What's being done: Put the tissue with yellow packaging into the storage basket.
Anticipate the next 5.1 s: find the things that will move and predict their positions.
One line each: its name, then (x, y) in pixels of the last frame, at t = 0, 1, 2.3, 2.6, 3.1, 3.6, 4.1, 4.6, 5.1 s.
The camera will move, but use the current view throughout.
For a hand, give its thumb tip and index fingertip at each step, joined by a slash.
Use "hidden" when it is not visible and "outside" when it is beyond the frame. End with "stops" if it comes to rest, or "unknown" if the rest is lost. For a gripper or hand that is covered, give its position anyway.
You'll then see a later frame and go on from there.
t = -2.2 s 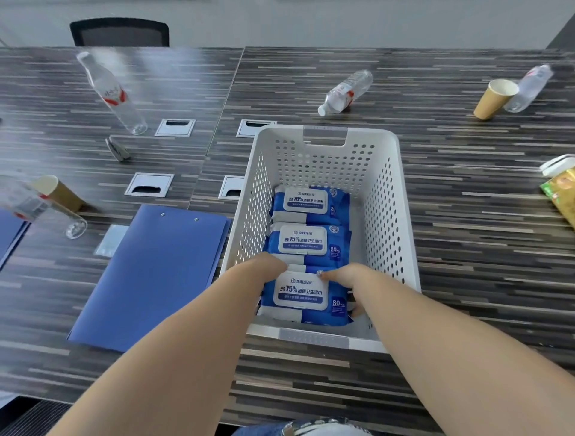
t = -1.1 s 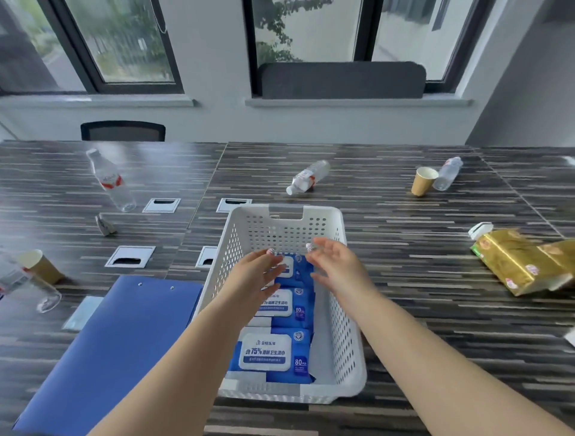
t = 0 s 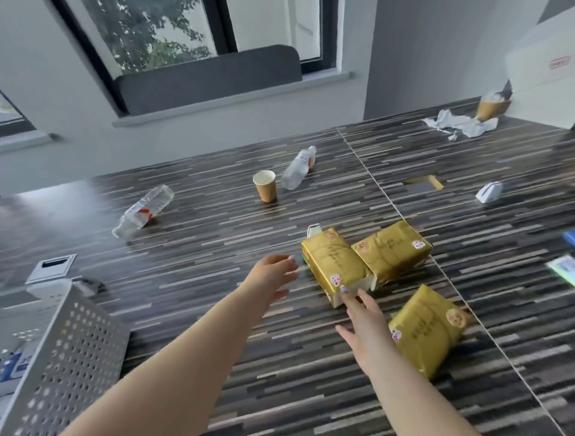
yellow tissue pack: (337, 265) (320, 276) (179, 392) (177, 394) (187, 390) (173, 373) (165, 359) (127, 342) outside
left hand: (294, 258)/(296, 259) (293, 256)/(286, 253) (89, 413)/(125, 379) (91, 412)/(113, 377) (88, 403)/(108, 388) (86, 408)/(127, 376) (86, 390)/(119, 361) (37, 386)/(85, 353) outside
right hand: (340, 292)/(353, 287) (334, 271)/(349, 272) (184, 351)/(174, 347) (193, 343)/(176, 349) (191, 337)/(184, 342) (158, 344)/(197, 295) (146, 362)/(176, 323) (102, 409)/(177, 302) outside

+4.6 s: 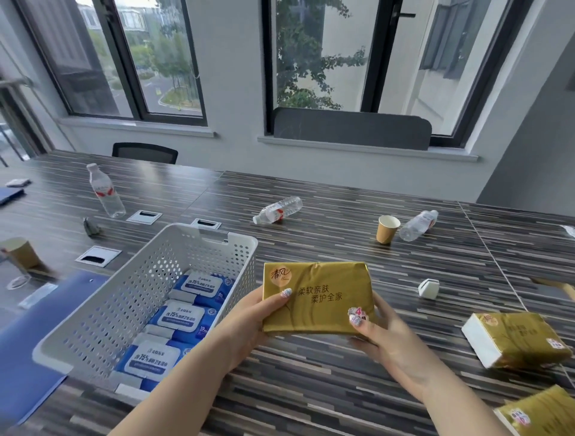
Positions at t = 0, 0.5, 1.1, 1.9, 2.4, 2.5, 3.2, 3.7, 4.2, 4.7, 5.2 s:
yellow tissue pack: (318, 297) (201, 262) (191, 273) (201, 274) (194, 271) stops
yellow tissue pack: (539, 415) (539, 415) (539, 415) (539, 415) (539, 415) (539, 415) (539, 415) (539, 415) (547, 432) (517, 419) (430, 371)
left hand: (295, 294)/(297, 291) (143, 258)/(164, 262) (161, 266)/(164, 277) (172, 270)/(172, 282) (162, 275)/(169, 278) (163, 277)/(169, 277) (300, 301)/(297, 290) (466, 414)/(454, 402) (515, 415)/(470, 395) (490, 410)/(462, 392) (415, 378)/(383, 370)
right hand: (349, 326)/(356, 285) (215, 265)/(225, 258) (198, 271)/(208, 270) (211, 273)/(214, 275) (212, 274)/(223, 265) (209, 271)/(216, 260) (350, 307)/(340, 310) outside/(574, 410) outside (558, 406)/(560, 407) (451, 342)/(462, 332)

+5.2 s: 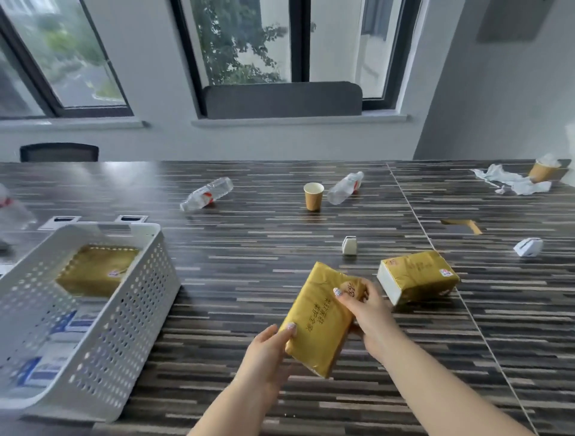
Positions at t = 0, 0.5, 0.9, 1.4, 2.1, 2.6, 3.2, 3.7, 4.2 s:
yellow tissue pack: (322, 318) (193, 365) (148, 317) (150, 289) (131, 313) (134, 316) (146, 309) (188, 292) (148, 306)
left hand: (300, 327)/(284, 326) (171, 339)/(186, 328) (114, 312)/(131, 303) (77, 305)/(129, 290) (95, 314)/(117, 293) (88, 302)/(124, 290) (122, 309)/(143, 293) (141, 292)/(168, 272) (112, 323)/(132, 296)
right hand: (334, 288)/(348, 278) (181, 318)/(189, 284) (189, 303)/(208, 290) (147, 310)/(190, 284) (164, 270)/(166, 271) (143, 265)/(179, 266) (150, 276)/(184, 275) (212, 265)/(216, 270) (168, 300)/(185, 264)

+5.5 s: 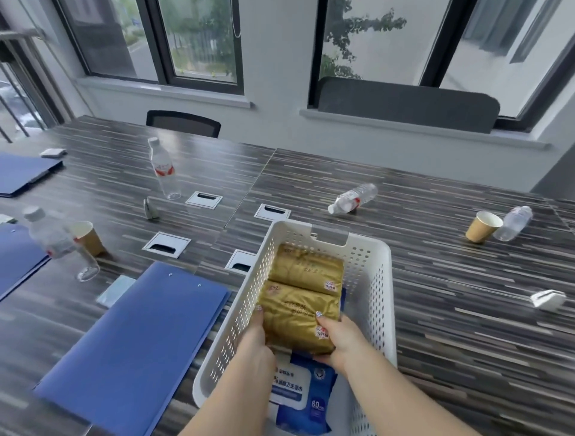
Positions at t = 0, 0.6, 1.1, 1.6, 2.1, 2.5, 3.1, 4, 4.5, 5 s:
yellow tissue pack: outside outside outside outside outside outside outside (514, 363) (473, 357) (469, 362)
left hand: (261, 303)/(268, 323) (269, 299)/(276, 309) (321, 284)/(306, 293) outside/(552, 328) outside outside outside outside/(516, 356) (516, 362)/(449, 341) (500, 366)/(445, 351)
right hand: (314, 317)/(316, 310) (306, 304)/(323, 307) (344, 289)/(348, 270) outside outside outside outside outside outside/(560, 324) outside/(567, 330)

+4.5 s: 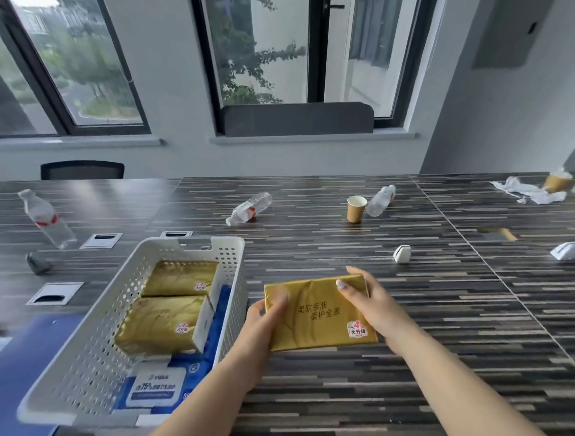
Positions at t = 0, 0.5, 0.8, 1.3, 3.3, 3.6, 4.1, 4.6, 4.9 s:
yellow tissue pack: (321, 312) (314, 317) (321, 309) (343, 309) (130, 372) (127, 375) (112, 375) (92, 385) (92, 385)
left hand: (293, 298)/(282, 301) (275, 304)/(272, 310) (297, 312)/(282, 303) (331, 316)/(323, 307) (109, 361)/(124, 363) (104, 356)/(121, 356) (92, 351)/(101, 344) (82, 331)/(91, 335) (111, 271)/(121, 275)
right hand: (339, 281)/(342, 263) (336, 283)/(337, 265) (344, 311)/(344, 282) (377, 313)/(366, 283) (157, 378)/(172, 373) (163, 379)/(180, 369) (178, 351)/(172, 346) (175, 316)/(188, 287) (177, 277)/(193, 259)

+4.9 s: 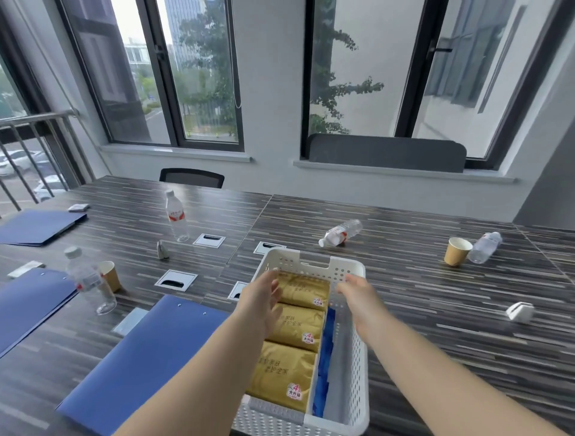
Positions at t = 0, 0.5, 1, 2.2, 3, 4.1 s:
white perforated storage basket: (296, 343) (296, 343) (301, 339) (340, 300) (341, 295) (343, 279)
left hand: (280, 272)/(278, 276) (333, 233)/(322, 227) (259, 300)/(259, 281) (306, 306)/(289, 307) (334, 312)/(310, 310) (343, 295)/(322, 295)
right hand: (335, 289)/(339, 274) (397, 242)/(408, 226) (356, 358)/(353, 332) (380, 263)/(377, 257) (385, 331)/(380, 326) (391, 311)/(385, 301)

